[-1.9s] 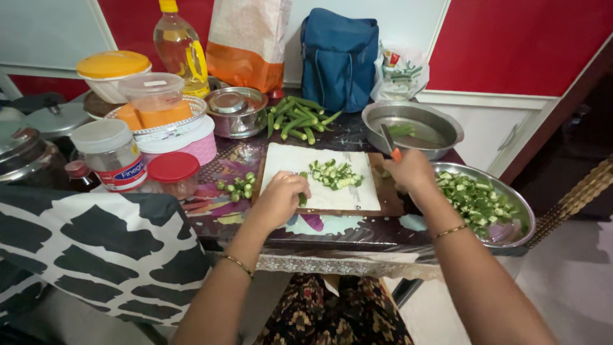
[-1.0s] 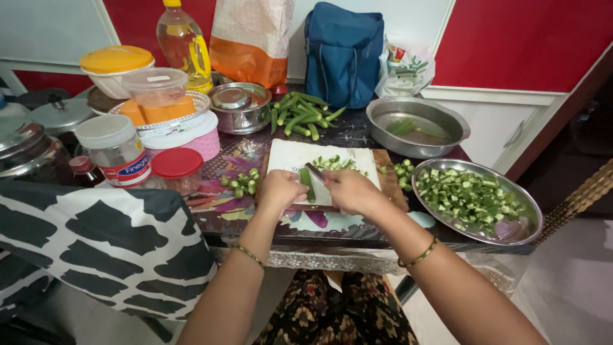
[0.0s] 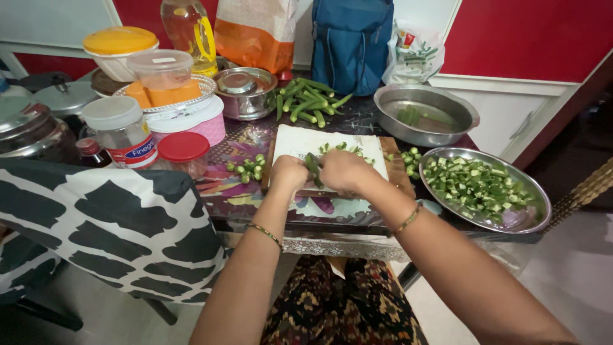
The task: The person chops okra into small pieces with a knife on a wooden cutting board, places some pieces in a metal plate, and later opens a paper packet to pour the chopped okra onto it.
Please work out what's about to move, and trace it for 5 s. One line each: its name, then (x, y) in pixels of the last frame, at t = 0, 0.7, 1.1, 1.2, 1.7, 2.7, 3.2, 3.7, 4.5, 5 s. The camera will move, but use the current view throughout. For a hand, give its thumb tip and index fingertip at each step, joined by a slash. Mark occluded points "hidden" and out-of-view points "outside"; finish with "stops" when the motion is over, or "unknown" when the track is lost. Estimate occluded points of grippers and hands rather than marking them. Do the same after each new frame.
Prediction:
knife with orange handle: (315, 164) (321, 190) (323, 190) (328, 196) (388, 179) (342, 142) (352, 145) (396, 132) (341, 164) (332, 169)
okra pod: (312, 169) (314, 172) (314, 172) (315, 171) (315, 176) (329, 167) (321, 169) (309, 157) (314, 167) (318, 164)
okra half: hidden hidden hidden hidden hidden hidden (346, 170) (385, 149) (384, 163) (384, 163)
left hand: (310, 176)/(310, 173) (311, 174)/(310, 174) (316, 172)/(312, 173) (313, 170)/(312, 173) (320, 168)/(307, 175) (325, 162)/(324, 161) (323, 164)/(327, 167) (305, 156)/(305, 155) (306, 173)/(308, 166) (308, 167)/(308, 161)
right hand: (326, 174)/(324, 174) (346, 227)/(332, 196) (347, 233)/(335, 196) (361, 247)/(344, 209) (397, 203)/(393, 186) (336, 166)/(339, 173) (345, 167)/(347, 174) (388, 148)/(388, 153) (357, 189)/(352, 159) (345, 194)/(341, 175)

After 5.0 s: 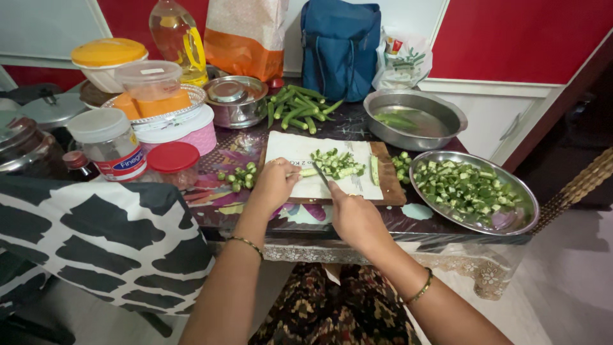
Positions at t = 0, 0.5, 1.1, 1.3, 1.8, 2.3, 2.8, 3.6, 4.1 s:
right hand: (336, 202)/(332, 183) (343, 213)/(333, 186) (335, 196)/(330, 180) (332, 197)/(328, 180) (340, 204)/(337, 187) (331, 198)/(327, 176) (329, 207)/(329, 183) (332, 205)/(327, 182) (329, 198)/(323, 172)

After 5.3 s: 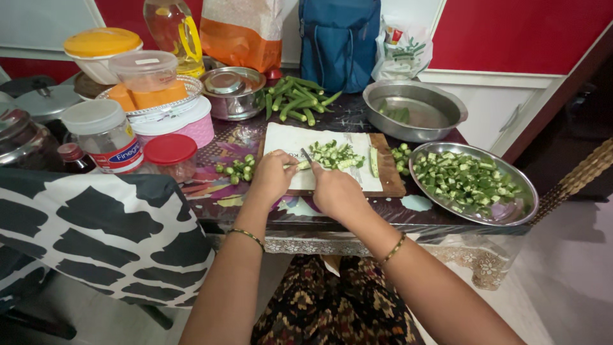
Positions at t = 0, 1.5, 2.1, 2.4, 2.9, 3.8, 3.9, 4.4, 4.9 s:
knife with orange handle: (309, 159) (311, 159) (320, 168) (326, 173) (326, 165) (314, 163) (311, 161) (323, 178) (309, 160)
right hand: (324, 185)/(316, 164) (321, 182)/(318, 165) (330, 201)/(328, 180) (336, 200)/(334, 180) (338, 191)/(335, 172) (323, 186)/(321, 170) (322, 186)/(319, 168) (347, 206)/(336, 186) (321, 185)/(317, 168)

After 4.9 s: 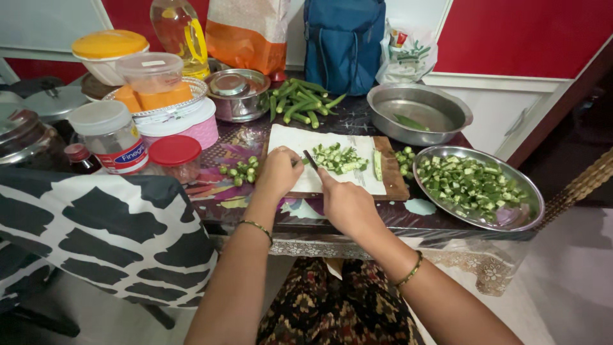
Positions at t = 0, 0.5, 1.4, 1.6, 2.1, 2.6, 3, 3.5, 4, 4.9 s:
knife with orange handle: (313, 163) (302, 157) (315, 180) (323, 185) (310, 170) (307, 167) (302, 166) (325, 182) (306, 170) (304, 168)
okra pod: (301, 161) (295, 161) (300, 164) (302, 164) (298, 169) (294, 168) (293, 167) (300, 166) (299, 167) (288, 169)
right hand: (325, 188)/(322, 171) (316, 178)/(309, 159) (336, 212)/(327, 187) (345, 211)/(336, 190) (328, 199)/(321, 177) (324, 196)/(315, 171) (318, 193)/(311, 174) (345, 214)/(337, 193) (324, 197)/(314, 173) (319, 192)/(313, 176)

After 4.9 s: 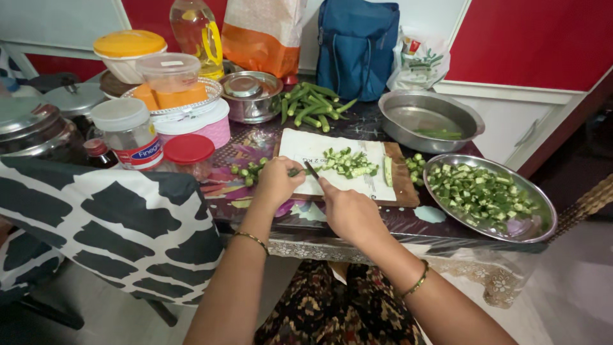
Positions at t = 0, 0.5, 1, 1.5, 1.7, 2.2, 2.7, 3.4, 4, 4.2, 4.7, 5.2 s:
knife with orange handle: (313, 172) (311, 172) (307, 173) (327, 194) (329, 186) (313, 172) (313, 177) (323, 180) (308, 169) (313, 179) (323, 189) (307, 174)
right hand: (328, 197)/(322, 181) (326, 205)/(321, 182) (325, 205)/(317, 180) (348, 227)/(341, 203) (344, 212)/(339, 195) (326, 196)/(323, 181) (332, 207)/(324, 184) (337, 207)/(332, 189) (319, 189)/(319, 175) (330, 208)/(322, 183) (348, 222)/(337, 196) (321, 198)/(317, 180)

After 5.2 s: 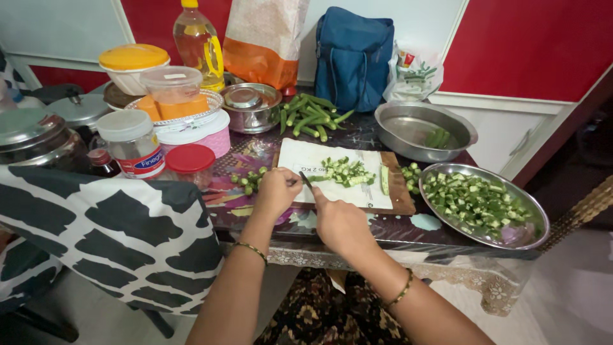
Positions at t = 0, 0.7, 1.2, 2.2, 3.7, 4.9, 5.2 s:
knife with orange handle: (307, 182) (319, 200) (302, 175) (302, 184) (423, 160) (403, 164) (343, 179)
okra half: (385, 180) (385, 180) (385, 180) (385, 180) hidden (311, 183) (312, 181)
left hand: (300, 183)/(299, 179) (296, 182)/(296, 181) (296, 180)/(295, 180) (293, 182)/(291, 184) (391, 181)/(381, 175) (303, 184)/(300, 176) (312, 186)/(310, 182)
right hand: (322, 206)/(317, 189) (338, 229)/(332, 207) (319, 204)/(311, 181) (318, 209)/(311, 190) (421, 187)/(426, 166) (407, 190)/(411, 167) (359, 212)/(352, 191)

